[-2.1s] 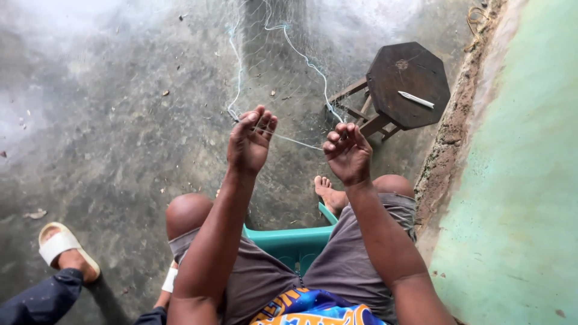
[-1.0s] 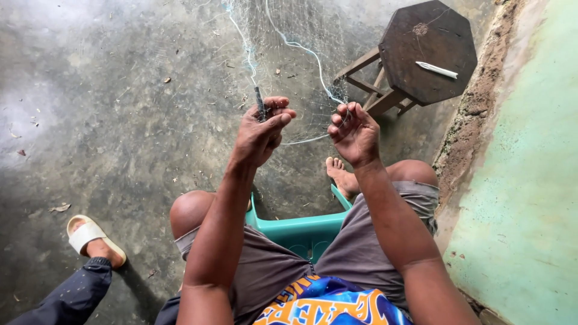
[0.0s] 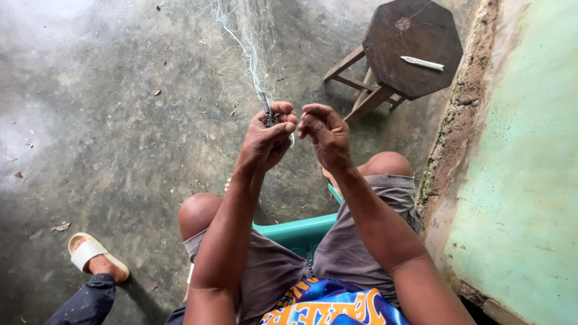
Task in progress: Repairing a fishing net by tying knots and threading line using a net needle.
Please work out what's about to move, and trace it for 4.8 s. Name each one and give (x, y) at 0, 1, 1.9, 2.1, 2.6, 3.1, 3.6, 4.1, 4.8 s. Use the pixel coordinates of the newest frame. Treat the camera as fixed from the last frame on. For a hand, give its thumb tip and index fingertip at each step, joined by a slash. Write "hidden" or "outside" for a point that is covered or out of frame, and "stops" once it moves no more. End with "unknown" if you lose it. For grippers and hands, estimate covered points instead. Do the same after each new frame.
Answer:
clear fishing net with light blue cord: (257, 65) (254, 64) (255, 76) (254, 79) (252, 85) (247, 86) (223, 87) (199, 83) (223, 56)
small razor blade: hidden (303, 113) (307, 112) (306, 112) (305, 112) (320, 106) (335, 99) hidden hidden
left hand: (296, 126)/(290, 107) (297, 115)/(285, 104) (293, 118)/(284, 107) (292, 117)/(282, 107) (291, 118)/(280, 107) (285, 119)/(275, 110) (215, 116)/(218, 119) (182, 126)/(193, 131) (170, 123)/(181, 129)
right hand: (307, 117)/(306, 109) (302, 120)/(303, 116) (306, 115)/(303, 115) (306, 116)/(302, 116) (304, 117)/(301, 118) (294, 131)/(294, 135) (336, 106)/(328, 107) (319, 116)/(321, 107) (378, 89)/(378, 90)

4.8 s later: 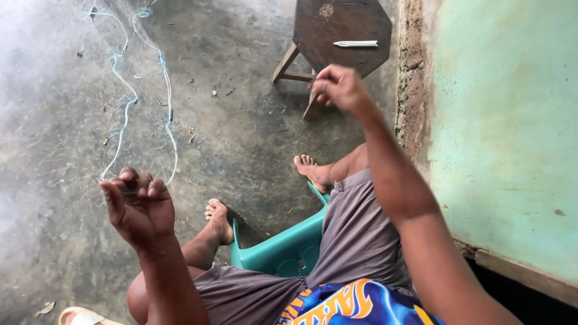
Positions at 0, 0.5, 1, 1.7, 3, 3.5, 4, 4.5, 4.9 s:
clear fishing net with light blue cord: (140, 99) (156, 86) (152, 84) (139, 106) (137, 100) (144, 114) (170, 115) (189, 123) (182, 128)
white net needle: (356, 43) (356, 43) (349, 50) (285, 105) (365, 35) (231, 147) (278, 135) (280, 135) (280, 143)
left hand: (103, 185)/(118, 188) (119, 169)/(131, 172) (131, 167)/(139, 171) (195, 153)/(187, 149) (203, 156)/(206, 155) (171, 177)/(177, 174) (163, 175)/(168, 173) (194, 174)/(190, 167) (159, 177)/(163, 175)
right hand: (315, 85)/(316, 85) (372, 51)/(376, 48) (350, 51)/(348, 44) (270, 111)/(265, 106) (393, 14)/(378, 19) (210, 132)/(210, 154) (266, 120)/(262, 123) (272, 114)/(266, 120) (272, 121)/(266, 129)

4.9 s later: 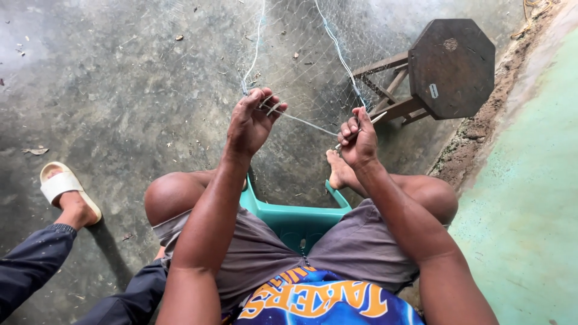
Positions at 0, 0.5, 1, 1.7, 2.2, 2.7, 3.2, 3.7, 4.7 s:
clear fishing net with light blue cord: (296, 65) (290, 61) (296, 56) (289, 48) (240, 32) (268, 35) (267, 32) (276, 26) (270, 45)
white net needle: (362, 129) (358, 131) (359, 127) (352, 119) (299, 106) (287, 104) (281, 104) (278, 93) (357, 77)
left hand: (257, 93)/(263, 94) (258, 90)/(260, 93) (266, 85)/(264, 82) (268, 93)/(268, 93) (257, 102)/(256, 100) (258, 106)/(256, 105) (263, 108)/(262, 107) (278, 105)/(276, 102) (281, 106)/(282, 96)
right hand: (364, 107)/(354, 111) (360, 110)/(350, 112) (360, 106)/(351, 109) (348, 98)/(340, 101) (296, 109)/(287, 96) (286, 110)/(291, 99) (282, 111)/(291, 105) (273, 98)/(280, 86) (362, 74)/(353, 72)

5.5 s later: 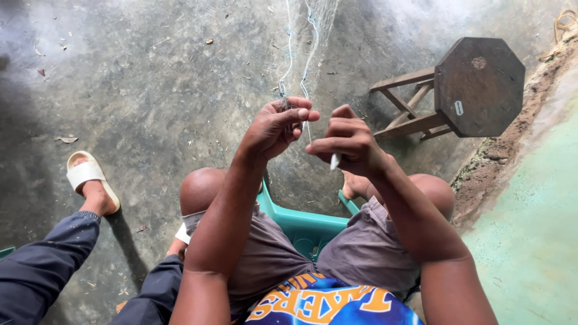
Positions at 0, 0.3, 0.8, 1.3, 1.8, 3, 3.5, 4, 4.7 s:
clear fishing net with light blue cord: (299, 56) (301, 50) (297, 47) (301, 44) (296, 41) (298, 39) (290, 28) (296, 34) (300, 33)
white net needle: (336, 159) (364, 138) (344, 130) (351, 129) (347, 134) (376, 153) (412, 117) (321, 148) (310, 140)
left hand: (306, 113)/(309, 104) (304, 108)/(307, 103) (305, 118)/(303, 111) (307, 115)/(306, 110) (299, 109)/(300, 106) (290, 106)/(284, 101) (292, 104)/(286, 100) (293, 110)/(288, 104) (298, 108)/(293, 104)
right hand: (312, 147)/(310, 152) (323, 144)/(324, 140) (318, 121)/(319, 121) (322, 120)/(323, 121) (412, 90)/(386, 76) (399, 147)/(393, 147) (436, 110)/(431, 93) (316, 122)/(310, 128) (305, 115)/(307, 120)

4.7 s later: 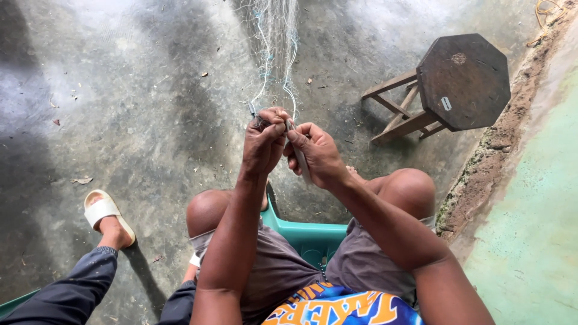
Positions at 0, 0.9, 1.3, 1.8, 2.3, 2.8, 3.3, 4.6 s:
clear fishing net with light blue cord: (275, 59) (272, 58) (276, 61) (271, 67) (270, 71) (274, 87) (269, 78) (257, 84)
white net needle: (299, 153) (295, 124) (316, 114) (373, 106) (345, 117) (328, 174) (343, 164) (293, 144)
left hand: (283, 125)/(279, 122) (277, 123)/(273, 119) (282, 125)/(278, 121) (280, 118)/(276, 117) (285, 121)/(280, 123) (287, 146)/(281, 146) (282, 135)/(269, 135) (283, 146)/(261, 153)
right hand: (291, 131)/(294, 135) (291, 131)/(300, 119) (314, 112)/(322, 104) (398, 83)/(381, 74) (330, 119)/(325, 117) (313, 176)/(309, 178) (324, 159)/(319, 159) (294, 132)/(288, 131)

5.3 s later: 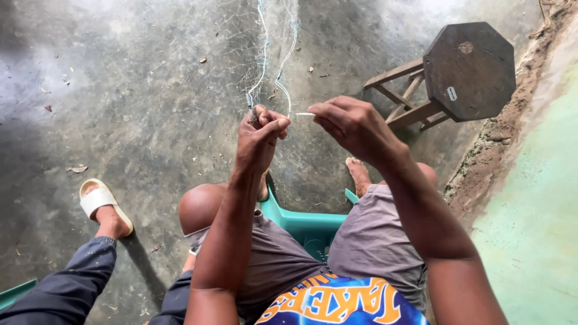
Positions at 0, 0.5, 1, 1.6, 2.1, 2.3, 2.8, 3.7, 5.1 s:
clear fishing net with light blue cord: (269, 59) (279, 51) (282, 50) (273, 52) (279, 50) (280, 46) (280, 43) (281, 56) (294, 48)
white net needle: (310, 115) (302, 113) (294, 116) (330, 113) (301, 114) (296, 115) (286, 118) (309, 182) (351, 152)
left hand: (287, 121)/(264, 123) (287, 120)/(267, 120) (293, 123)/(273, 121) (290, 118)/(268, 119) (292, 122)/(270, 121) (292, 123)/(270, 121) (295, 126)/(276, 121) (295, 129)/(272, 129) (294, 115)/(270, 114)
right hand: (315, 118)/(310, 114) (303, 117)/(300, 110) (295, 126)/(302, 113) (333, 109)/(322, 109) (300, 117)/(301, 114) (301, 113)/(302, 112) (271, 129)/(284, 92) (300, 184)/(293, 182) (337, 161)/(329, 162)

